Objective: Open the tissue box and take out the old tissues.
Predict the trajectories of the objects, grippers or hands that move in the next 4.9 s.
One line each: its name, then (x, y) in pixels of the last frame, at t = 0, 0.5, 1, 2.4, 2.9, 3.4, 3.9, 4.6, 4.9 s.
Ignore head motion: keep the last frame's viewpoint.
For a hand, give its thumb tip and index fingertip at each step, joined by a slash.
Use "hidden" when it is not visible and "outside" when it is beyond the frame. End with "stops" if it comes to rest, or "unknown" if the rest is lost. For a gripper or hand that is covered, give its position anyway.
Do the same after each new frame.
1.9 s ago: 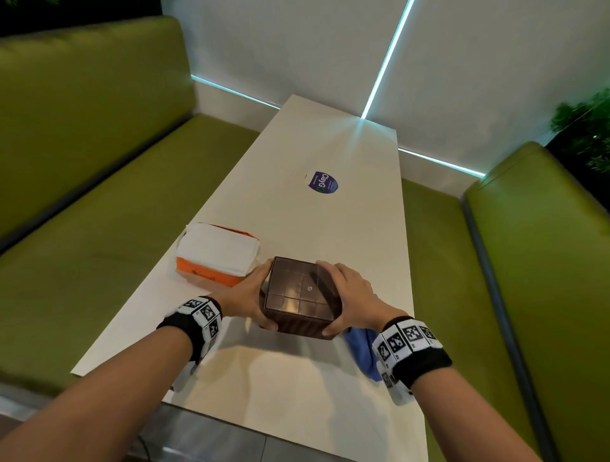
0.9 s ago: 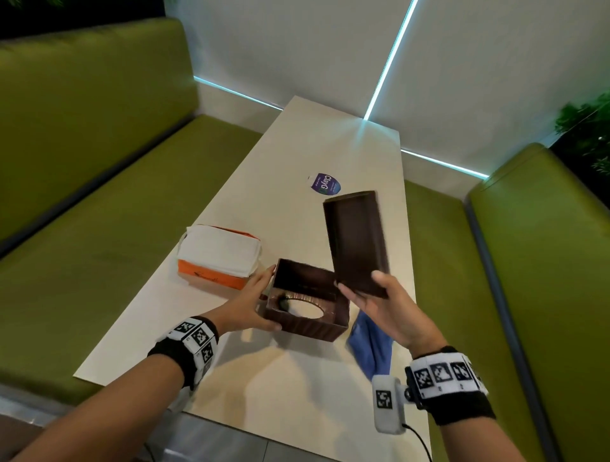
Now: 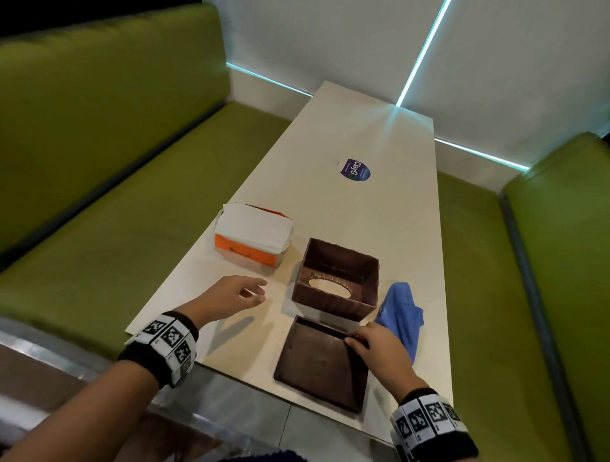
stack of white tissues: (254, 228) (254, 228) (264, 236) (244, 229) (296, 212) (347, 214) (321, 238) (333, 280) (346, 249)
left hand: (264, 297)/(267, 283) (251, 230)/(259, 229) (255, 227)/(265, 221) (241, 223)/(240, 209) (280, 195)/(265, 180) (310, 165)/(324, 197) (313, 219)/(317, 225) (324, 237)/(303, 214) (316, 236)/(302, 220)
right hand: (346, 334)/(346, 338) (324, 315)/(321, 321) (266, 247)/(267, 232) (263, 225)/(272, 221) (322, 206)/(331, 203) (380, 211)/(374, 202) (385, 218)/(386, 226) (337, 265)/(330, 265) (374, 247)/(365, 247)

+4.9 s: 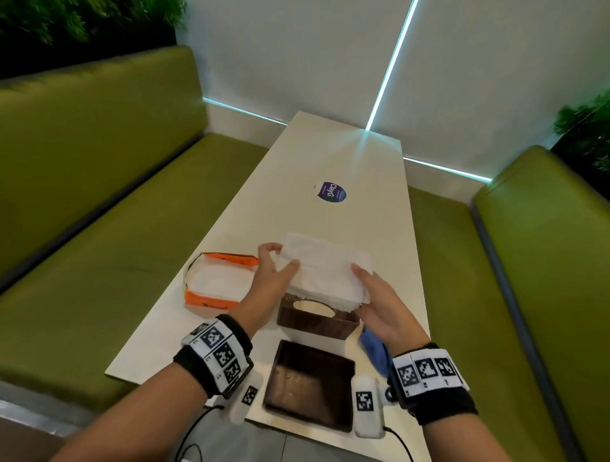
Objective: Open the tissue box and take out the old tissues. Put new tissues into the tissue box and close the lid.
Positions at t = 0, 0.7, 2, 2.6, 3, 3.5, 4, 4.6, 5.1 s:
stack of white tissues: (324, 270) (326, 293) (307, 291) stops
stack of white tissues: (220, 279) (220, 279) (227, 285) (225, 283) (230, 283) (232, 280) (230, 281) (229, 265) (229, 242)
left hand: (295, 259)/(281, 245) (304, 291)/(295, 266) (222, 277)/(234, 273) (225, 278)/(225, 275) (227, 284)/(229, 279) (218, 297)/(237, 273) (216, 301)/(221, 292) (212, 282)/(222, 260) (218, 253)/(215, 220)
right hand: (351, 265)/(343, 266) (329, 295)/(343, 281) (245, 291)/(247, 287) (244, 283)/(240, 277) (245, 292)/(241, 263) (235, 297)/(246, 271) (234, 294)/(244, 280) (240, 274)/(249, 268) (241, 257)/(253, 243)

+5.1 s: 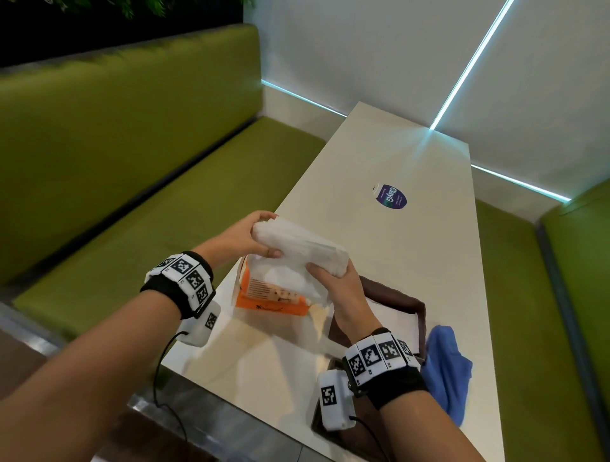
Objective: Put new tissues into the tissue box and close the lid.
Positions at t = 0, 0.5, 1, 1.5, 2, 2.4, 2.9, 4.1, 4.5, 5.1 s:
stack of white tissues: (299, 252) (322, 251) (365, 271) (405, 265) (415, 288) (408, 303) (411, 299) (390, 317) stops
left hand: (281, 259)/(280, 221) (302, 226)/(291, 209) (351, 246)/(332, 226) (388, 263)/(362, 217) (397, 281)/(372, 229) (391, 261)/(381, 241) (380, 280)/(368, 259) (357, 299)/(370, 284) (361, 315)/(377, 300) (356, 311)/(369, 303)
right hand: (307, 268)/(318, 252) (340, 248)/(342, 238) (407, 258)/(420, 249) (449, 281)/(416, 273) (456, 285)/(434, 273) (433, 287)/(439, 278) (431, 300)/(444, 287) (408, 320)/(417, 279) (403, 339)/(394, 307) (410, 335)/(409, 317)

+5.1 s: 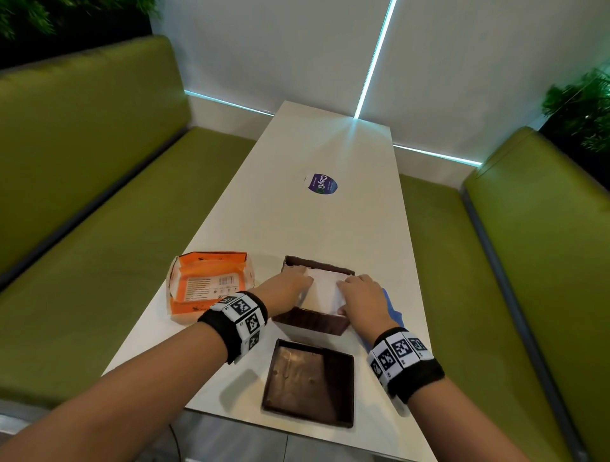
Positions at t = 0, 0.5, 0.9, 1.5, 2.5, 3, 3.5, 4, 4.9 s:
brown woven tissue box: (316, 300) (316, 300) (316, 300) (316, 300) (313, 310) (317, 310) (318, 310) (314, 307) (307, 315)
flat dark brown box lid: (309, 383) (309, 383) (310, 385) (303, 356) (317, 286) (320, 283) (321, 285) (317, 283) (311, 293)
left hand: (291, 291)/(304, 281) (303, 301)/(318, 285) (281, 438)/(294, 401) (268, 347)/(268, 337) (290, 258)/(289, 246) (291, 258)/(288, 247) (296, 259)/(287, 240) (297, 256)/(283, 248) (288, 259)/(287, 273)
right hand: (345, 302)/(342, 287) (314, 338)/(317, 322) outside/(320, 442) (337, 373)/(346, 370) (352, 269)/(356, 271) (354, 264)/(348, 276) (352, 265)/(350, 268) (343, 263)/(345, 268) (334, 274)/(328, 281)

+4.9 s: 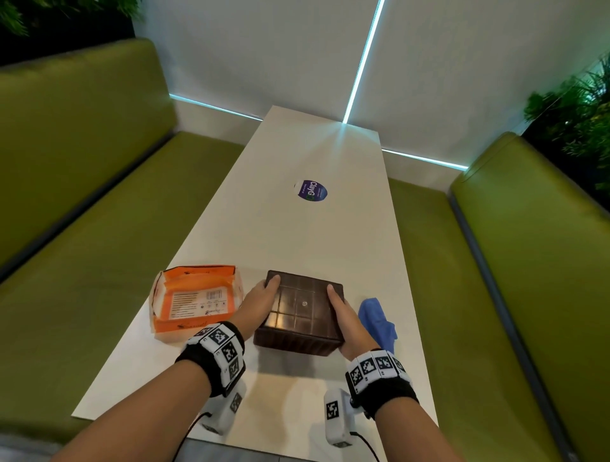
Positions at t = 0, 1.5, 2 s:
brown woven tissue box: (298, 335) (305, 325) (298, 311)
stack of white tissues: hidden (306, 311) (300, 298)
left hand: (278, 271)/(277, 285) (280, 334)/(281, 300) (265, 299)/(274, 290)
right hand: (326, 286)/(320, 292) (339, 319)/(328, 310) (329, 302)/(329, 285)

